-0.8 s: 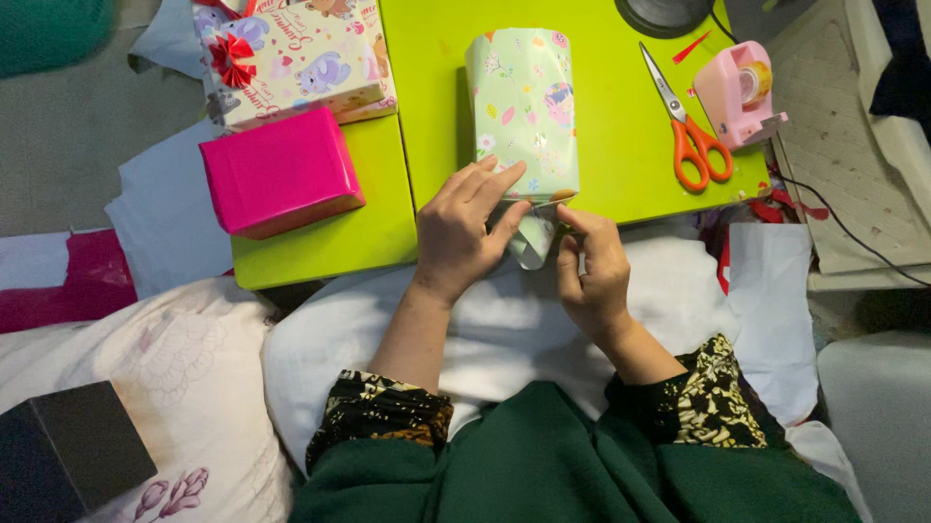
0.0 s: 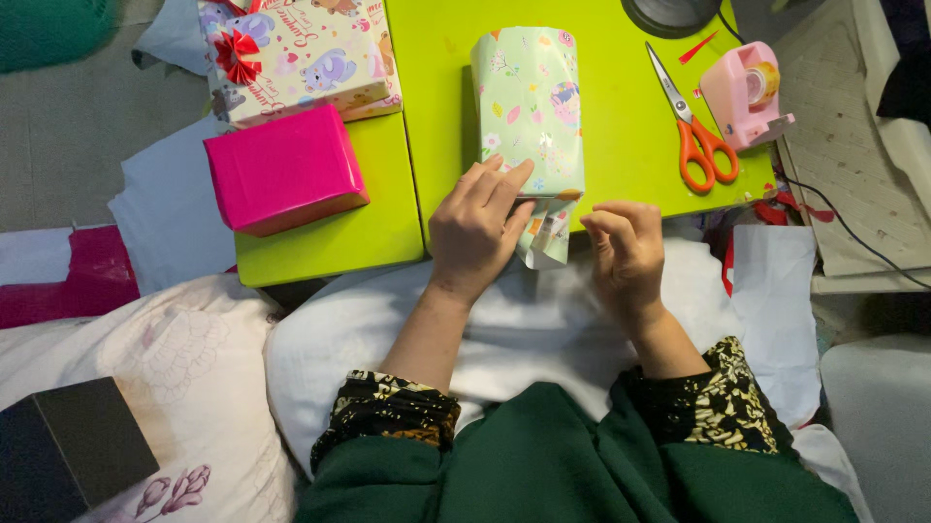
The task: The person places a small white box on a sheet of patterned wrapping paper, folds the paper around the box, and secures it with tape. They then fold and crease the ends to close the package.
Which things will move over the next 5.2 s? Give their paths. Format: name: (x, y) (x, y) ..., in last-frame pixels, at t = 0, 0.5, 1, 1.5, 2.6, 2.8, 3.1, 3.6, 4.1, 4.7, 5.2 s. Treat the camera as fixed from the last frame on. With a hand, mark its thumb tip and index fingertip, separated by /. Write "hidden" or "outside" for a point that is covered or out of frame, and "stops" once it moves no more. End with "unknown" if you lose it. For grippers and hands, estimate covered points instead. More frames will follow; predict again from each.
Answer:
left hand: (529, 206)/(528, 164) (532, 209)/(532, 162) (533, 207)/(531, 161) (527, 206)/(532, 163) (532, 204)/(533, 168) (537, 209)/(532, 169) (532, 207)/(526, 185) (528, 209)/(516, 210) stops
right hand: (590, 220)/(591, 214) (571, 233)/(559, 223) (554, 216)/(563, 202) (545, 202)/(566, 198) (577, 201)/(603, 177) (564, 202)/(594, 182) (556, 201)/(591, 181) (579, 210)/(585, 193) (557, 243)/(539, 216) (569, 241)/(548, 218) (538, 253)/(542, 220)

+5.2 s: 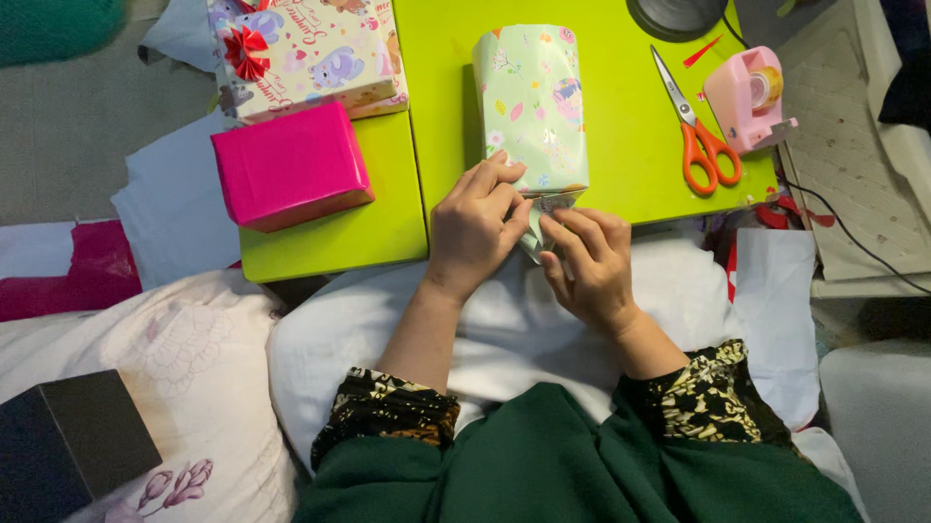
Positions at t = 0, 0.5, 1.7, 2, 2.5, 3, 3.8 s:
left hand: (527, 204)/(516, 207) (527, 204)/(517, 203) (504, 218)/(516, 213) (510, 216)/(524, 205) (517, 217)/(536, 195) (524, 208)/(524, 201) (533, 227)/(513, 224)
right hand: (540, 250)/(544, 216) (554, 240)/(551, 214) (532, 292)/(541, 249) (528, 291)/(532, 246) (533, 283)/(543, 243) (532, 289)/(547, 250) (563, 238)/(573, 236)

